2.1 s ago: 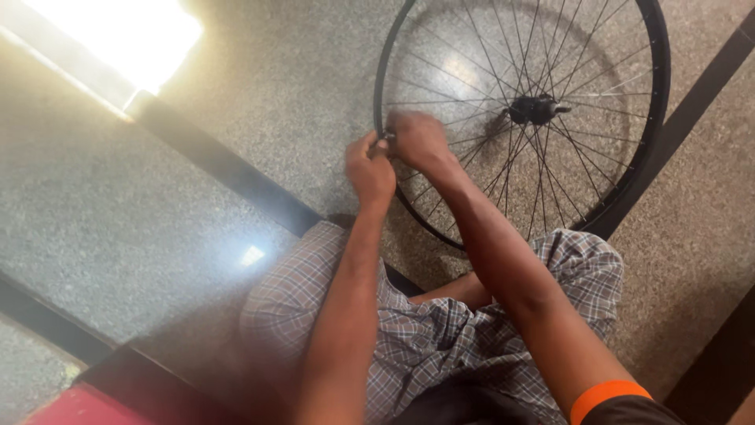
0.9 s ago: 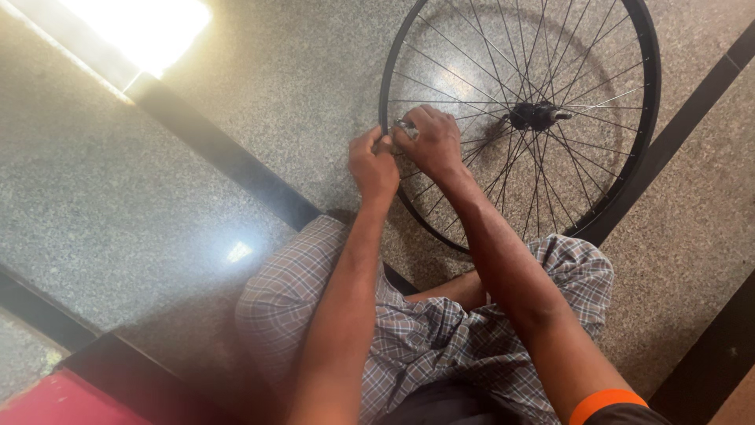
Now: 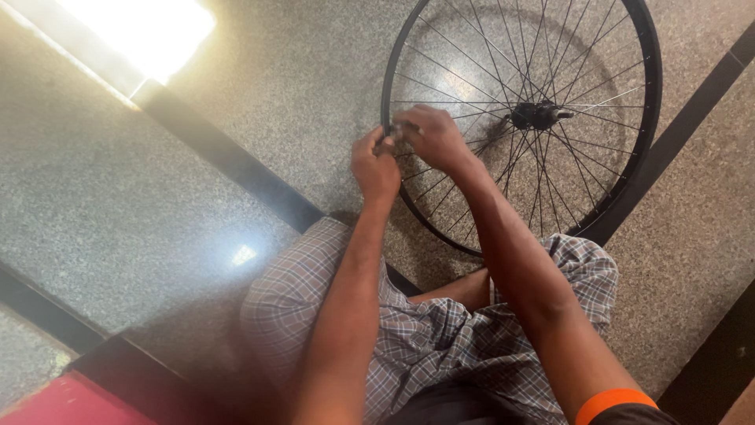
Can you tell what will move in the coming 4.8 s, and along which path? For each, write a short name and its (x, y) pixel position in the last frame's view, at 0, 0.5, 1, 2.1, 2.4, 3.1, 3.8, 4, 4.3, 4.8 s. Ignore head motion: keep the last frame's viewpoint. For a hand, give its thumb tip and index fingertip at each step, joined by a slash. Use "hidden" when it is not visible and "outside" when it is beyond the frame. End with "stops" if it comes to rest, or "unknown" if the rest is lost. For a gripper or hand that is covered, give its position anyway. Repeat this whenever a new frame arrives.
small metal spoke wrench: (402, 131) (429, 136) (399, 139) (404, 136) (399, 138) (401, 139) (405, 128) stops
left hand: (388, 141)/(387, 130) (394, 155)/(383, 134) (391, 148)/(386, 134) (386, 138)/(385, 131) stops
right hand: (402, 127)/(396, 127) (432, 142)/(435, 142) (403, 132)/(404, 140) (397, 135)/(399, 137) (397, 141)/(402, 132) (400, 136)/(408, 148) (395, 131)/(409, 128) (395, 131)/(411, 132) (395, 135)/(409, 128) (402, 130)/(413, 129)

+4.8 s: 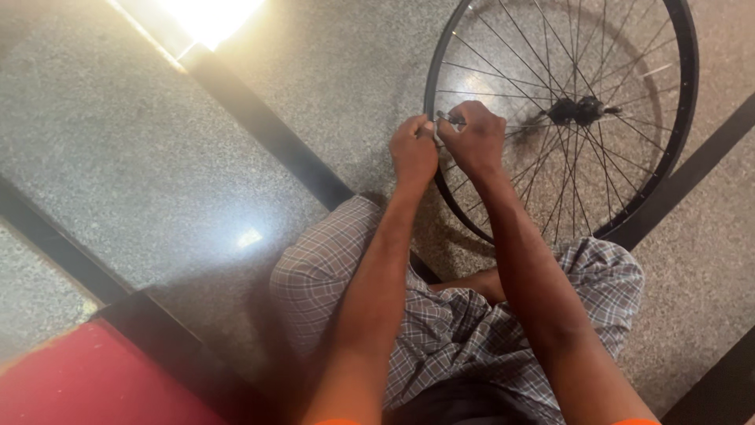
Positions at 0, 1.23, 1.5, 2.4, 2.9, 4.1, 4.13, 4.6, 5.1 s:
right hand: (443, 121)/(454, 121) (446, 122)/(441, 118) (444, 118)/(452, 118) (437, 132)/(444, 129) (442, 122)/(454, 123) (439, 121)/(444, 133) (441, 119)/(446, 135) (456, 135)/(463, 133) (440, 115)/(437, 106)

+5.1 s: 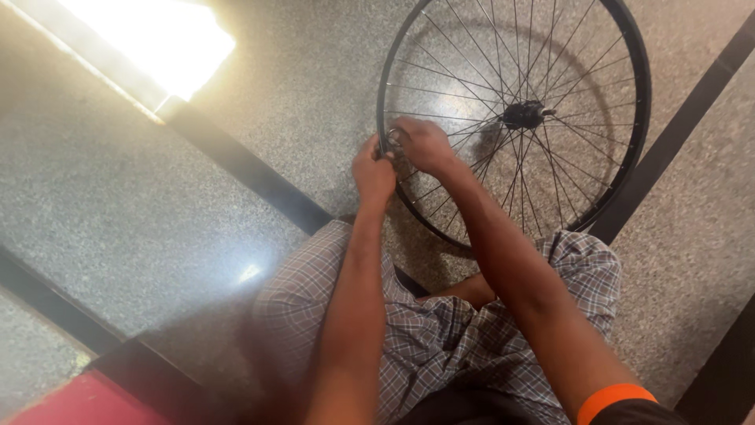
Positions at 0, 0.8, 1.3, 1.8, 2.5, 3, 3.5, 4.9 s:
left hand: (389, 153)/(383, 126) (377, 146)/(379, 137) (376, 152)/(380, 153) (376, 154)/(375, 145) (383, 148)/(381, 143) (382, 144)/(381, 137) (383, 144)/(381, 138) (389, 143)/(386, 141)
right hand: (394, 131)/(391, 123) (389, 148)/(399, 139) (399, 142)/(397, 129) (394, 144)/(397, 137) (398, 146)/(408, 150) (398, 140)/(407, 139) stops

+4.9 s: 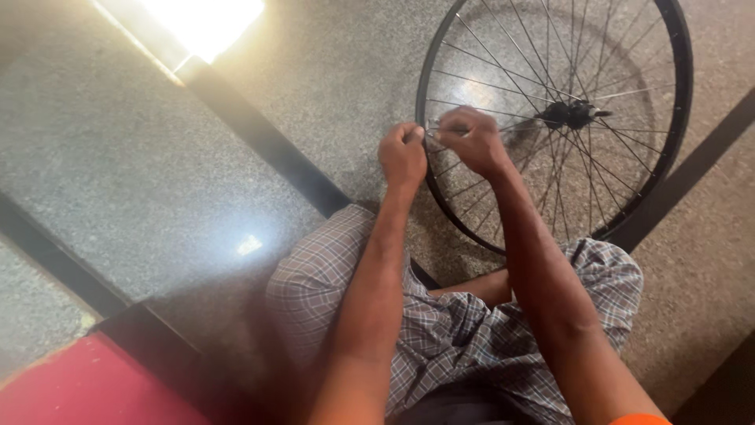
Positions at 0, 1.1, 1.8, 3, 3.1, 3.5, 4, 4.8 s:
small metal spoke wrench: (442, 130) (439, 129) (441, 132) (428, 129) (434, 125) (450, 91) (436, 124) (440, 128)
left hand: (419, 130)/(416, 128) (418, 130)/(415, 127) (418, 132)/(416, 128) (418, 126)/(417, 122) (416, 126)/(415, 122) (425, 144)/(417, 115) (427, 141)/(422, 118) (421, 133)/(420, 124)
right hand: (435, 130)/(438, 129) (436, 131)/(441, 138) (436, 131)/(444, 135) (427, 130)/(434, 124) (427, 134)/(432, 118) (439, 98)/(450, 98) (436, 119)/(437, 120) (429, 135)/(432, 124)

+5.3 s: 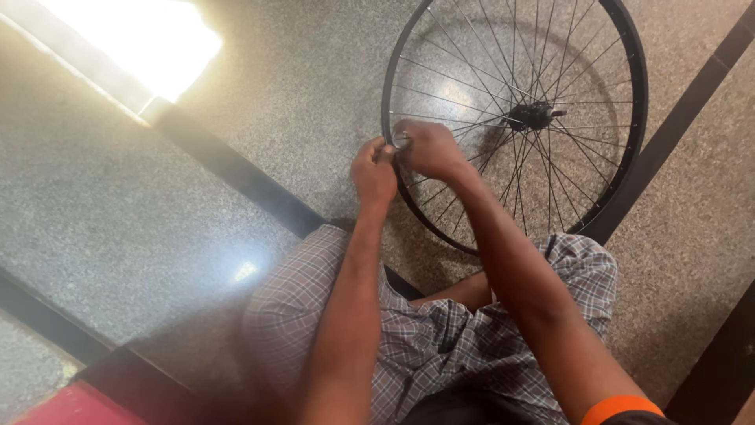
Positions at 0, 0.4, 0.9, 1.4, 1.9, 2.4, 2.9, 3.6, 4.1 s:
small metal spoke wrench: (401, 141) (398, 142) (400, 138) (420, 136) (414, 130) (411, 133) (412, 136) (410, 140) (409, 141)
right hand: (399, 152)/(399, 144) (400, 139)/(409, 135) (398, 137)/(409, 138) (416, 127)/(424, 147) (406, 130)/(415, 129) (403, 134)/(414, 133) (404, 133)/(413, 132) (401, 138)/(402, 140) (400, 143)/(402, 140)

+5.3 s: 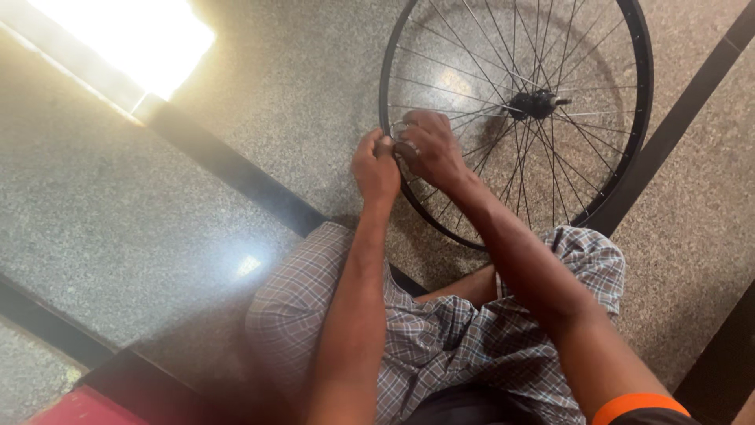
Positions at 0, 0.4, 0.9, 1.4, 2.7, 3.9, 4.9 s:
right hand: (396, 138)/(404, 141) (417, 131)/(423, 135) (401, 132)/(410, 131) (401, 130)/(411, 128) (393, 133)/(393, 135) (393, 141)/(405, 145) (397, 133)/(411, 134)

